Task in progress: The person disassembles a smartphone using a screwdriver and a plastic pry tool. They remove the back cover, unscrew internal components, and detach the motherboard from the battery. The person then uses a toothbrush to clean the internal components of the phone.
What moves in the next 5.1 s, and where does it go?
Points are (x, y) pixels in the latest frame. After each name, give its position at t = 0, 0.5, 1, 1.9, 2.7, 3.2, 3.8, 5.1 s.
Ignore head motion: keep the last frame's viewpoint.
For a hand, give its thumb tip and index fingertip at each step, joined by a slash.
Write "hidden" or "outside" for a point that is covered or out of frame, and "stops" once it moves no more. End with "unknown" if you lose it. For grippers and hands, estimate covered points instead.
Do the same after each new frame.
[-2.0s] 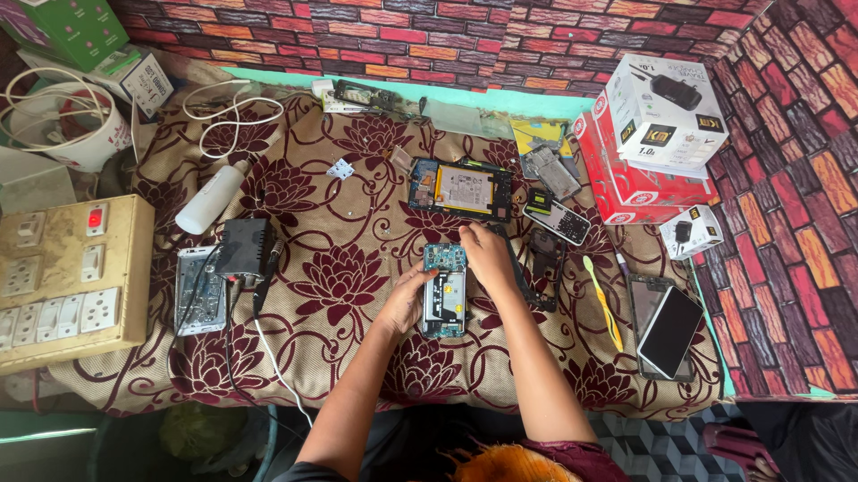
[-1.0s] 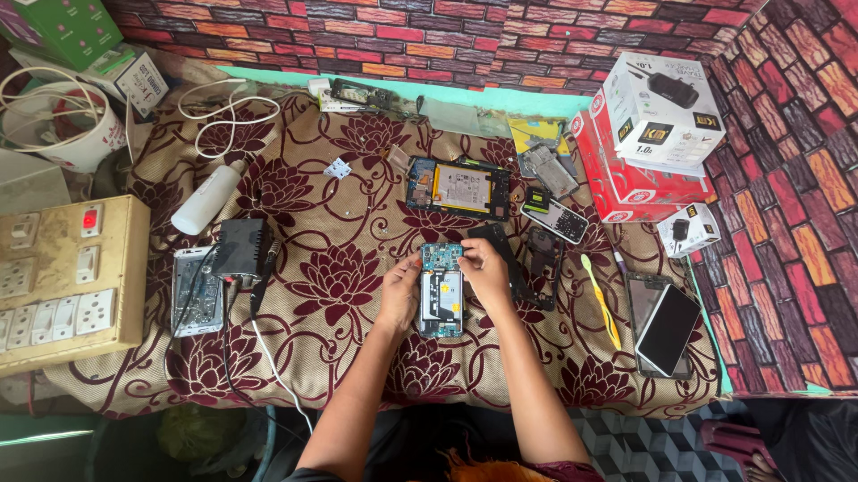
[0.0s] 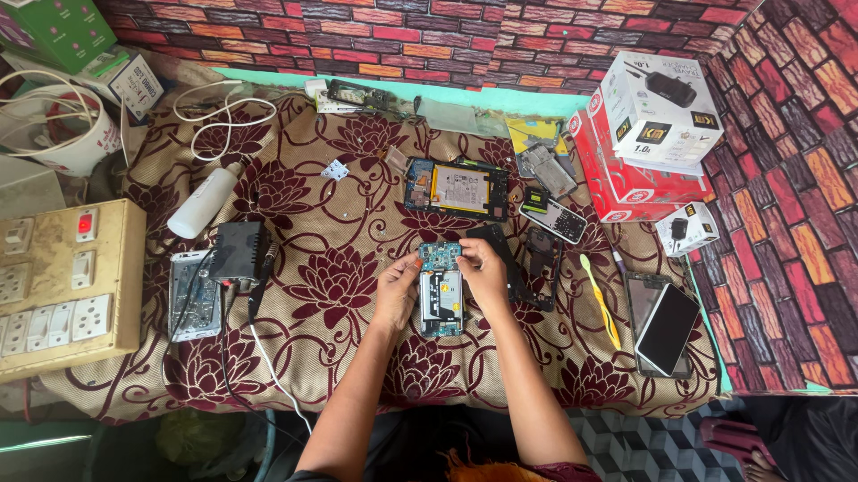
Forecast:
right hand: (457, 259)/(461, 242) (458, 259)/(460, 241) (460, 247)/(457, 228) (462, 247)/(460, 226) (462, 250)/(461, 227) (437, 273)/(451, 228) (436, 271)/(448, 235) (442, 262)/(443, 250)

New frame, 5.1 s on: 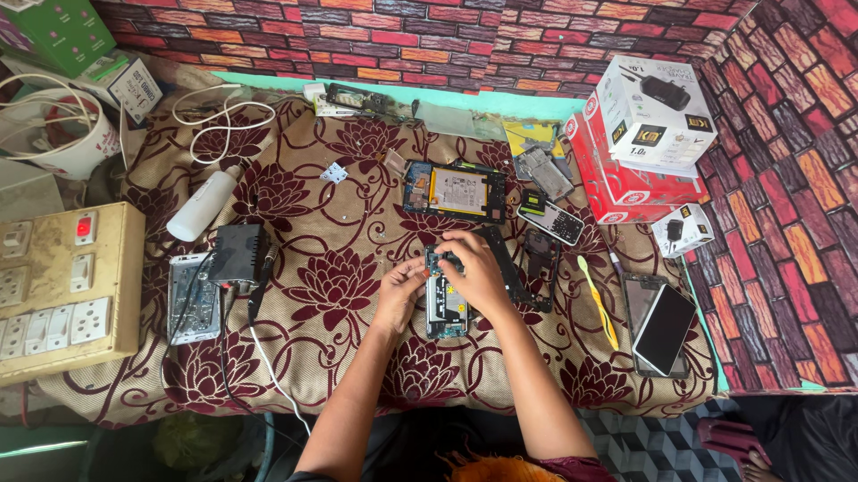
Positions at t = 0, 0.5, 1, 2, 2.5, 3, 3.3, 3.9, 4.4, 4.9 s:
opened smartphone body with battery: (445, 295) (446, 294) (443, 294) (440, 286) (434, 285) stops
small blue-green motherboard: (441, 258) (445, 258) (446, 255) (473, 256) stops
left hand: (426, 270)/(430, 260) (425, 270)/(429, 258) (420, 269)/(420, 253) (417, 264)/(417, 253) (415, 266)/(414, 252) (414, 267)/(403, 245) (418, 264)/(416, 253) (426, 283)/(407, 239) (435, 288)/(424, 248) (441, 294)/(412, 235)
right hand: (440, 264)/(441, 252) (466, 259)/(448, 235) (466, 257)/(462, 241) (482, 274)/(485, 258) (447, 286)/(452, 265) (442, 291)/(443, 280) (448, 314)/(434, 302) (452, 318)/(438, 304) (456, 313)/(442, 297) (457, 308)/(460, 280)

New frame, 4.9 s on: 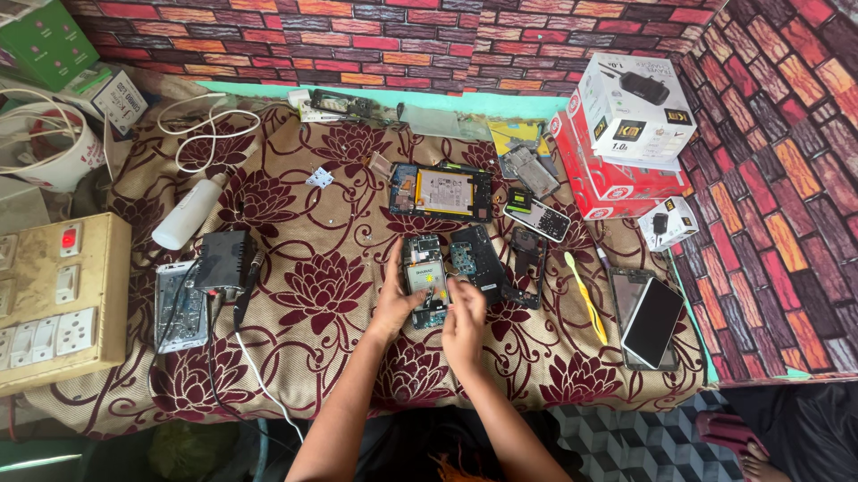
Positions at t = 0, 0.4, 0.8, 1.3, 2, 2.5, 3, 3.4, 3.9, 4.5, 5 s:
yellow toothbrush: (587, 299) (587, 299) (587, 299) (587, 299) (584, 286) (496, 270) (465, 269) (466, 280) (469, 279) (477, 272) (449, 276)
right hand: (449, 308)/(450, 280) (503, 300)/(508, 287) (479, 309)/(476, 302) (494, 314)/(492, 307) (583, 300)/(590, 291) (493, 275)/(495, 268) (467, 279)/(470, 265) (471, 276)/(460, 263) (473, 276)/(463, 263) (477, 276)/(475, 265) (458, 292)/(453, 275)

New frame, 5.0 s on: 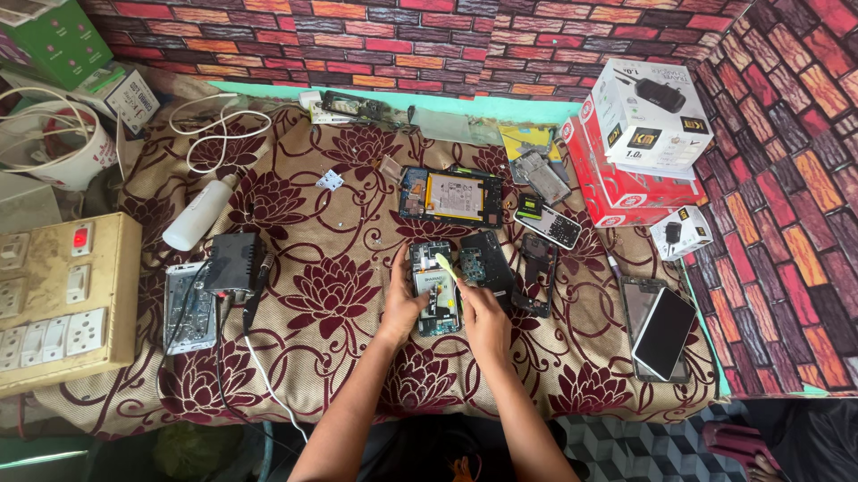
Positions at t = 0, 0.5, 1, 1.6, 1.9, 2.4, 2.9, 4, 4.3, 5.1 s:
yellow toothbrush: (460, 283) (462, 283) (469, 275) (442, 278) (447, 269) (447, 268) (448, 270) (417, 256) (447, 234) (483, 239)
left hand: (430, 296)/(406, 242) (428, 299)/(406, 240) (429, 297)/(406, 240) (424, 301)/(408, 244) (426, 301)/(411, 243) (425, 301)/(412, 245) (428, 300)/(412, 245) (427, 300)/(415, 250) (429, 297)/(419, 251) (430, 296)/(422, 252)
right hand: (467, 298)/(463, 281) (470, 299)/(462, 282) (478, 295)/(472, 278) (451, 292)/(444, 280) (456, 283)/(448, 266) (457, 283)/(449, 268) (456, 283)/(454, 264) (423, 258)/(424, 251) (437, 244)/(438, 241) (454, 244)/(451, 236)

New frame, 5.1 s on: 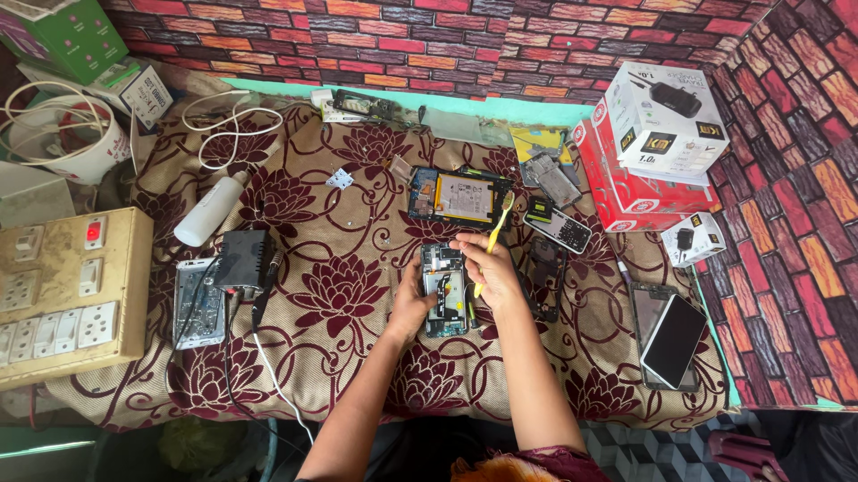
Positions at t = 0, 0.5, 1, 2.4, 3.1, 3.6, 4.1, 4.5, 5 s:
yellow toothbrush: (493, 241) (493, 247) (519, 230) (472, 269) (476, 267) (478, 257) (475, 267) stops
right hand: (464, 245)/(460, 238) (465, 247)/(460, 234) (502, 221)/(494, 212) (464, 266)/(468, 271) (469, 260)/(468, 265) (469, 255)/(467, 256) (469, 261)/(468, 263) stops

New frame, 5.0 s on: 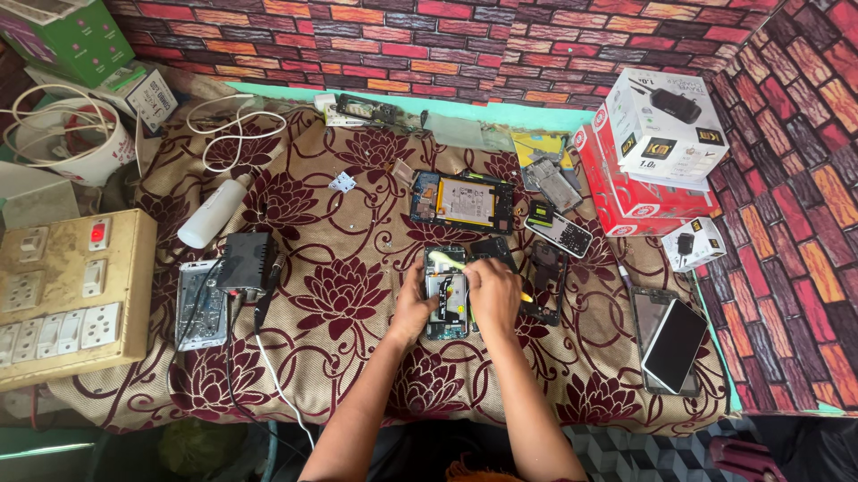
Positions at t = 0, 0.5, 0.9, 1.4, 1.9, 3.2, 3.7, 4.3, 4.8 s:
yellow toothbrush: (477, 274) (481, 271) (491, 272) (487, 275) (483, 272) (492, 274) (502, 275) (483, 276) (504, 271)
right hand: (472, 267)/(473, 267) (476, 268)/(476, 267) (484, 264)/(487, 263) (482, 266)/(483, 269) (477, 267)/(476, 269) (486, 268)/(486, 267) (496, 272)/(498, 266) (479, 270)/(480, 271) (502, 270)/(502, 258)

